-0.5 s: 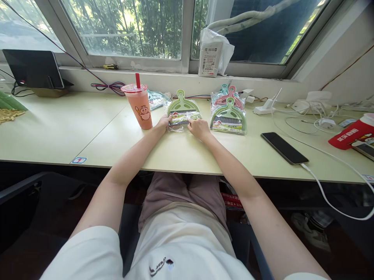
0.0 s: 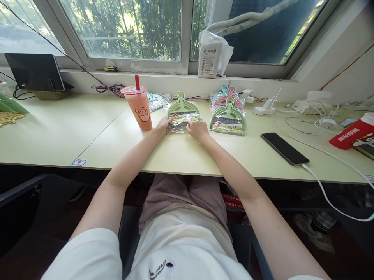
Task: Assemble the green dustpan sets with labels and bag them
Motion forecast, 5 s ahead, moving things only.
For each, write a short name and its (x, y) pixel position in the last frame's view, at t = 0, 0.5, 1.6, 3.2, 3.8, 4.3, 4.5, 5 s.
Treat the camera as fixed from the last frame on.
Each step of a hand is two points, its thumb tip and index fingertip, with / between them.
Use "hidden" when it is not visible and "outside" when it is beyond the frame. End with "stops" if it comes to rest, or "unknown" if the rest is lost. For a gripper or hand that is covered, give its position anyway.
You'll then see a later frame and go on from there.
green dustpan set in clear bag: (183, 114) (185, 115) (186, 115) (181, 119) (186, 119) (184, 120) (182, 116) (182, 106)
right hand: (189, 125)/(188, 123) (184, 127)/(184, 125) (185, 127)/(186, 128) (192, 123)/(191, 124) (193, 123)/(192, 124) (191, 126)/(191, 125) (193, 123)/(192, 118) (194, 112)/(192, 119)

